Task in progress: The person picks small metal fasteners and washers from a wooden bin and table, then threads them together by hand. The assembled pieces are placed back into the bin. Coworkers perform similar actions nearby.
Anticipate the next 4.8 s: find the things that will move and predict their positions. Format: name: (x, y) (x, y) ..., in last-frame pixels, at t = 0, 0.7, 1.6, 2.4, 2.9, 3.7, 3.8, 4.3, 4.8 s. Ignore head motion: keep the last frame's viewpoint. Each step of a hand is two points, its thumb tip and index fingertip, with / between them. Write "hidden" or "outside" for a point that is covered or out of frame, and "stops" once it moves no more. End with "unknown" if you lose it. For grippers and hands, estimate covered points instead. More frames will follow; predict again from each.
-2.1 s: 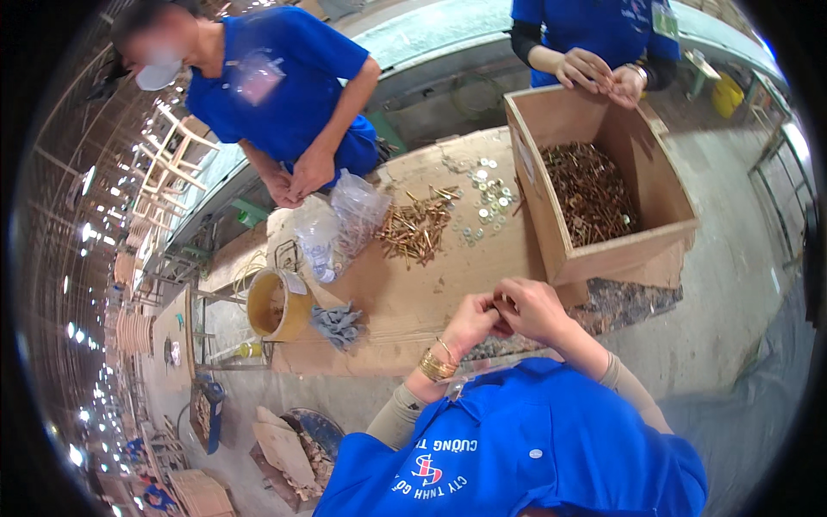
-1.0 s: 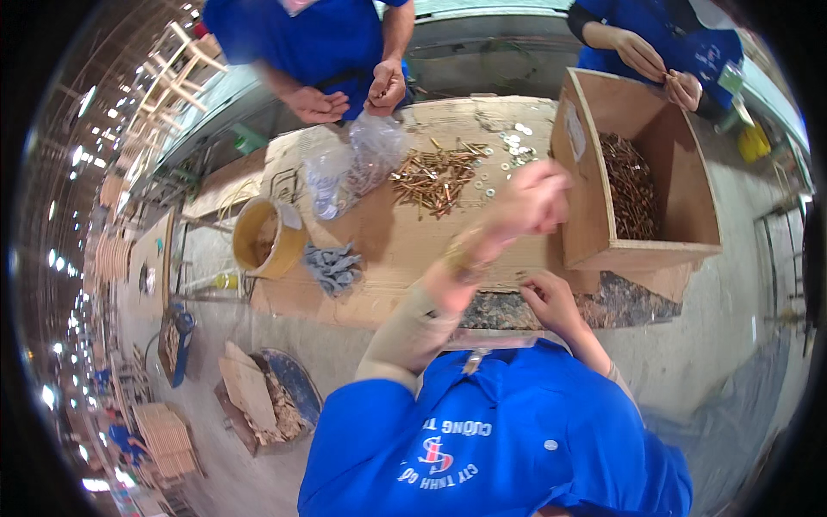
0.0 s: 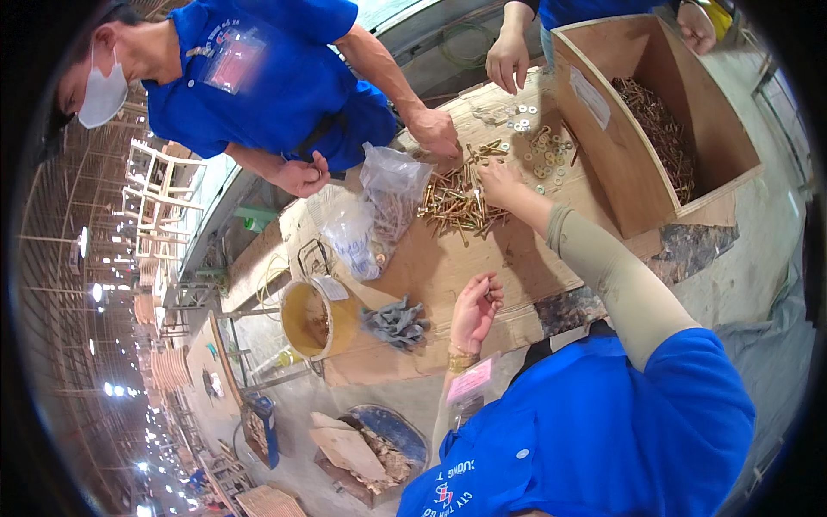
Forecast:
handful of small metal washers: hidden hidden hidden (530, 226) (519, 229) (514, 243) (514, 243) (520, 244) (543, 242)
few brass-colored bolts: (479, 185) (478, 221) (503, 239) (550, 234) stops
brass-colored bolt: hidden hidden hidden hidden hidden hidden hidden (566, 232) (598, 255)
left hand: (483, 280)/(492, 273) (473, 218)/(484, 213) (498, 226)/(503, 217) (520, 212)/(533, 211) (510, 218)/(521, 213) (505, 230)/(515, 224) (504, 229)/(514, 224) (516, 234)/(523, 224) (544, 218)/(553, 213)
right hand: (490, 191)/(485, 174) (483, 226)/(480, 218) (554, 168)/(557, 159) (537, 165)/(551, 156) (546, 171)/(546, 167) (540, 194)/(541, 188) (539, 197)/(541, 192) (577, 232)/(576, 227) (602, 258)/(599, 254)

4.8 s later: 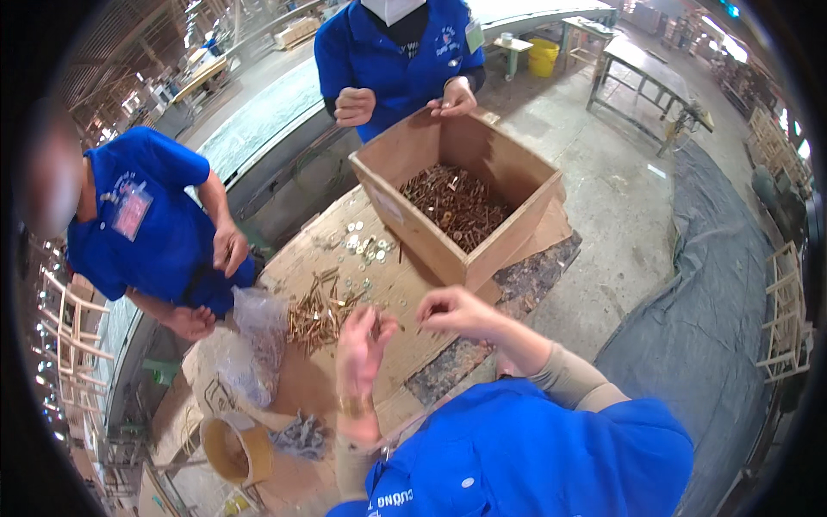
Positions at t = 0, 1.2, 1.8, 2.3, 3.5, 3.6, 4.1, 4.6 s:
handful of small metal washers: (375, 330) (483, 195) (473, 191) (359, 237) (385, 372) (385, 371) (389, 382) (389, 389)
brass-colored bolt: (421, 323) (495, 182) (477, 182) hidden hidden hidden hidden hidden
left hand: (368, 311)/(376, 305) (478, 192)/(483, 188) (474, 190)/(478, 190) (356, 239)/(365, 238) (381, 368)/(379, 363) (382, 368)/(380, 363) (385, 378)/(385, 371) (381, 380)/(380, 373)
right hand: (425, 324)/(424, 322) (501, 177)/(498, 167) (496, 179)/(490, 177) (436, 298)/(434, 304) (380, 304)/(373, 294) (386, 302)/(383, 294) (384, 322)/(377, 313) (382, 312)/(378, 315)

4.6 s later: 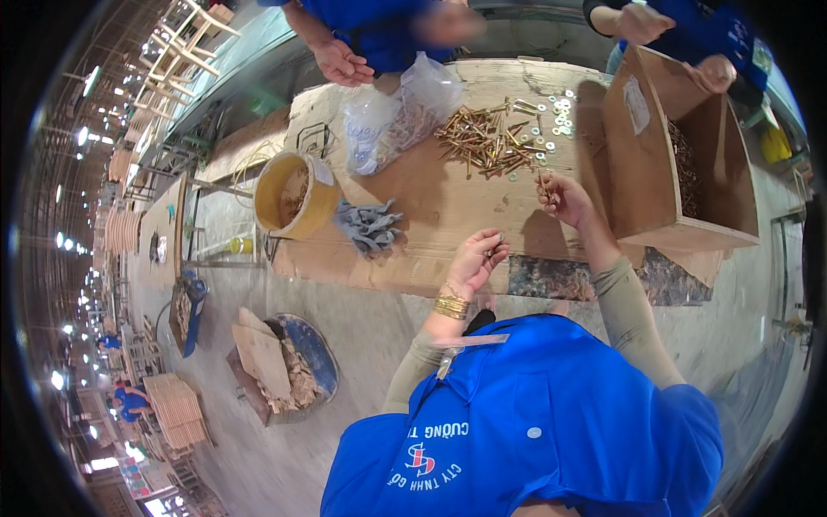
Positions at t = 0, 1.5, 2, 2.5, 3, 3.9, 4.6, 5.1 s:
handful of small metal washers: (494, 249) (707, 175) (706, 175) (717, 187) (718, 185) (722, 249) (723, 245) (718, 262)
small bunch of brass-colored bolts: (544, 190) (728, 163) (746, 191) (737, 194) (739, 190) (756, 263) (738, 253) (729, 268)
left hand: (495, 236)/(499, 229) (714, 175)/(714, 175) (713, 177)/(714, 176) (718, 187)/(720, 187) (718, 186)/(720, 184) (733, 245)/(736, 248) (734, 233)/(735, 238) (733, 257)/(732, 264)
right hand: (546, 182)/(539, 181) (724, 185)/(722, 180) (746, 195)/(741, 182) (740, 186)/(739, 185) (751, 179)/(745, 175) (768, 267)/(763, 263) (741, 267)/(737, 267) (726, 278)/(720, 278)

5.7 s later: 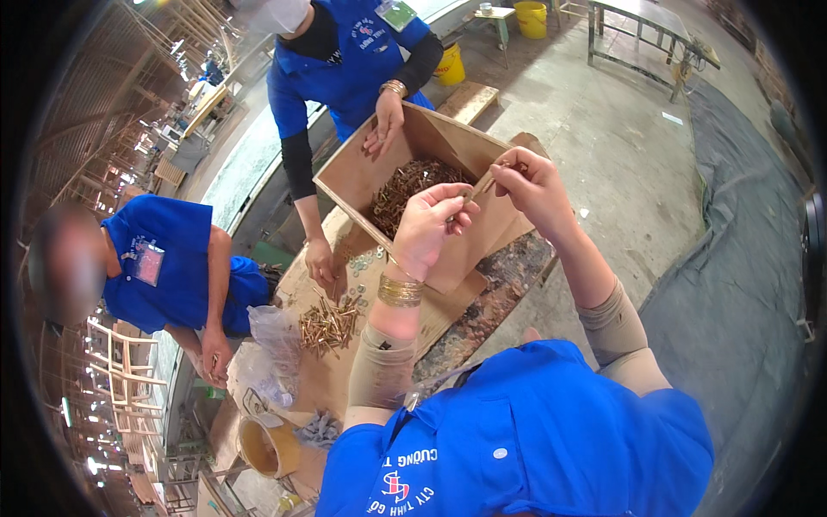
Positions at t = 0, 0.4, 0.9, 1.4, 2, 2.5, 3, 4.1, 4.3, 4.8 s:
handful of small metal washers: (459, 208) (446, 202) (437, 180) (438, 187) (439, 178) (427, 178) (426, 181) (454, 172) stops
small bunch of brass-colored bolts: (491, 182) (455, 170) (470, 148) (468, 136) (441, 157) (433, 151) (457, 132) (461, 144) stops
left hand: (461, 197)/(470, 188) (450, 191)/(458, 188) (438, 179)/(443, 173) (440, 171)/(450, 173) (438, 171)/(447, 166) (432, 168)/(438, 166) (430, 168)/(436, 163) (452, 169)/(463, 162) (454, 164)/(461, 158) (448, 164)/(452, 158)
right hand: (496, 167)/(497, 173) (449, 173)/(453, 166) (469, 142)/(458, 139) (460, 134)/(463, 147) (435, 160)/(441, 159) (430, 162)/(435, 161) (457, 123)/(446, 123) (465, 130)/(465, 133) (460, 137)/(462, 136) (456, 145)/(457, 137)

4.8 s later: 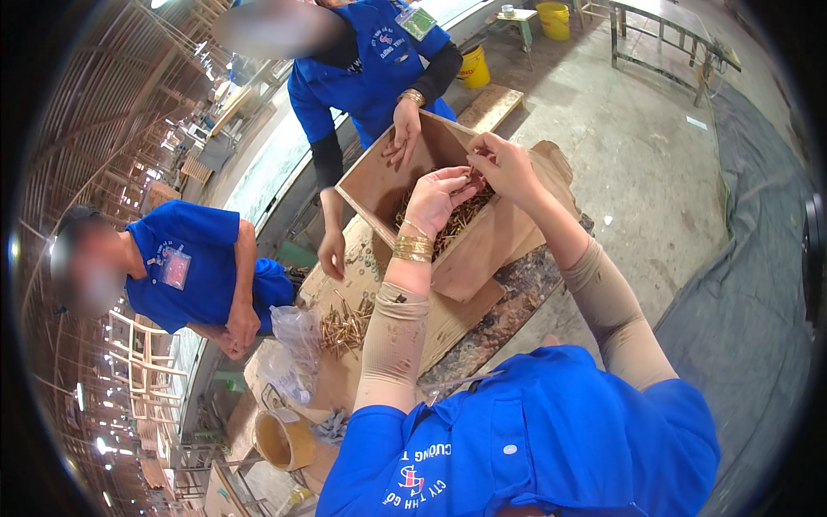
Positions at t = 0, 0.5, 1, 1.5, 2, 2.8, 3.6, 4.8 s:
handful of small metal washers: (468, 178) (461, 185) (466, 178) (378, 298) (400, 403) (387, 417) (391, 407) (381, 354)
small bunch of brass-colored bolts: hidden hidden hidden hidden (372, 319) (373, 321) (383, 330) (386, 336)
left hand: (465, 176)/(470, 169) (461, 177)/(466, 174) (460, 176)/(464, 172) (372, 296)/(378, 293) (397, 405)/(397, 398) (384, 418)/(385, 413) (389, 408)/(389, 402) (375, 346)/(380, 343)
right hand: (473, 158)/(474, 150) (470, 163)/(467, 152) (479, 147)/(476, 139) (375, 307)/(370, 307) (375, 313)/(370, 309) (375, 320)/(377, 312) (390, 325)/(388, 322) (380, 327)/(382, 326)

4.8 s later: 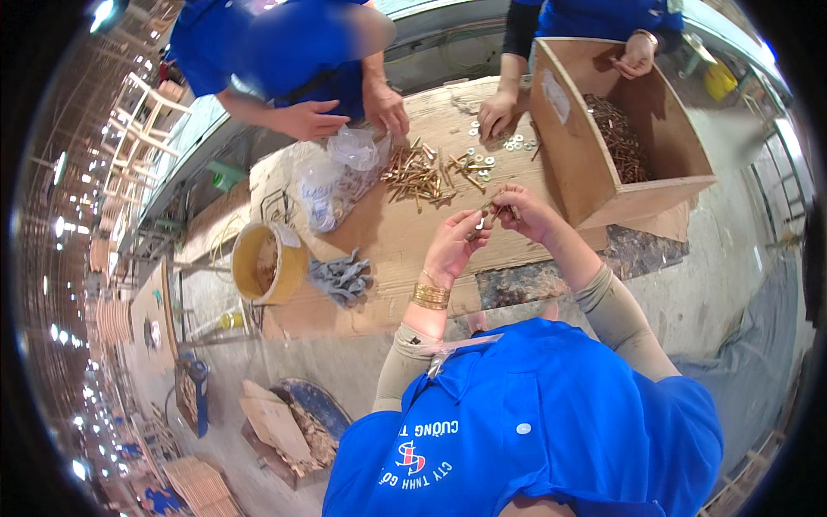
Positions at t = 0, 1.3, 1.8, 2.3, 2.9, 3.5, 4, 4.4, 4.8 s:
handful of small metal washers: (477, 226) (655, 139) (644, 131) (632, 133) (637, 147) (655, 135) (633, 122) (649, 135) (648, 125)
small bunch of brass-colored bolts: (495, 211) (694, 154) (665, 128) (644, 125) (660, 130) stops
left hand: (477, 214)/(483, 214) (657, 136)/(663, 139) (644, 126)/(647, 127) (635, 133)/(640, 137) (637, 147)/(639, 148) (663, 133)/(661, 142) (634, 119)/(634, 117) (650, 134)/(649, 133) (650, 123)/(653, 122)
right hand: (495, 198)/(496, 198) (693, 150)/(692, 151) (666, 130)/(663, 130) (645, 135)/(644, 133) (659, 123)/(657, 127) (665, 124)/(665, 131) (659, 132)/(654, 122) stops

